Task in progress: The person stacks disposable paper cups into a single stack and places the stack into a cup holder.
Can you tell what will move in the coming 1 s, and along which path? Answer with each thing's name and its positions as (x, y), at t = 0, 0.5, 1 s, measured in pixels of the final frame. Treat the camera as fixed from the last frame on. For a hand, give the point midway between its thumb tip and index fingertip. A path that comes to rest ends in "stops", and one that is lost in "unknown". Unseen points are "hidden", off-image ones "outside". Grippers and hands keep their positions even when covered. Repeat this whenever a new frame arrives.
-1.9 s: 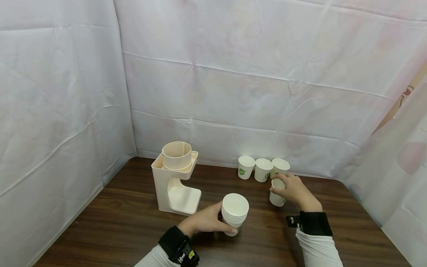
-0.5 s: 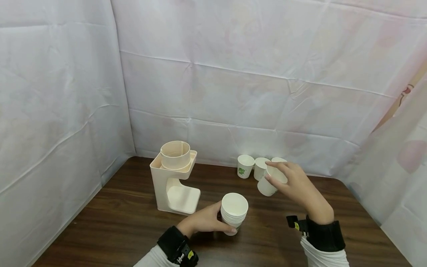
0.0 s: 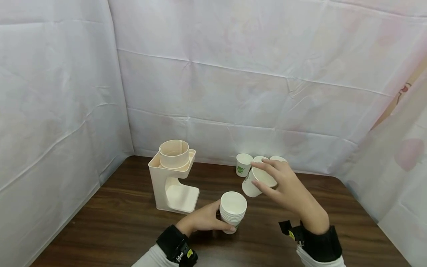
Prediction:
white paper cup with green print: (257, 182) (245, 185) (239, 193)
right hand: (253, 176) (240, 185) (232, 192)

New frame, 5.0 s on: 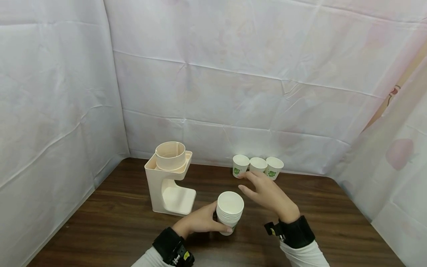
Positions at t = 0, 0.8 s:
right hand: (239, 184) (241, 172)

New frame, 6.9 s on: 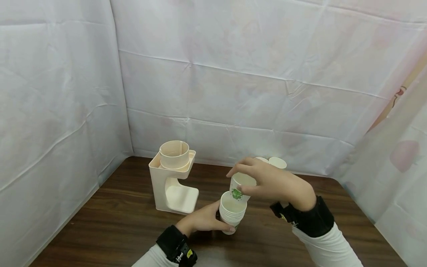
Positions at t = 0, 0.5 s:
white paper cup with green print: (241, 188) (234, 197)
right hand: (233, 184) (226, 195)

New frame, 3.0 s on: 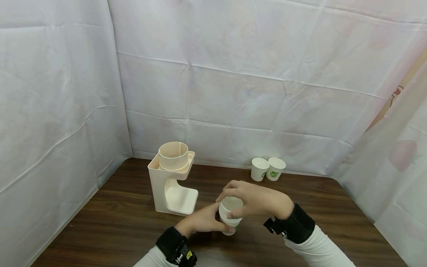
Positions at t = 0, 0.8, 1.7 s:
right hand: (222, 212) (242, 204) (256, 181)

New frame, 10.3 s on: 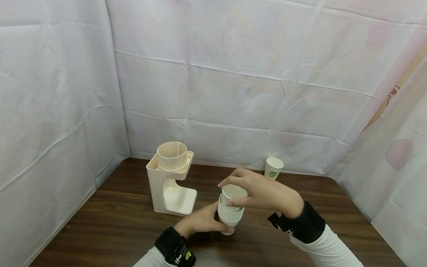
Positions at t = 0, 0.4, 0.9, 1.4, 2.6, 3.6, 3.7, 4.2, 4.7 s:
right hand: (222, 198) (221, 201) (221, 204) (221, 207) (223, 207) (242, 199) (243, 196) (255, 181) (263, 175)

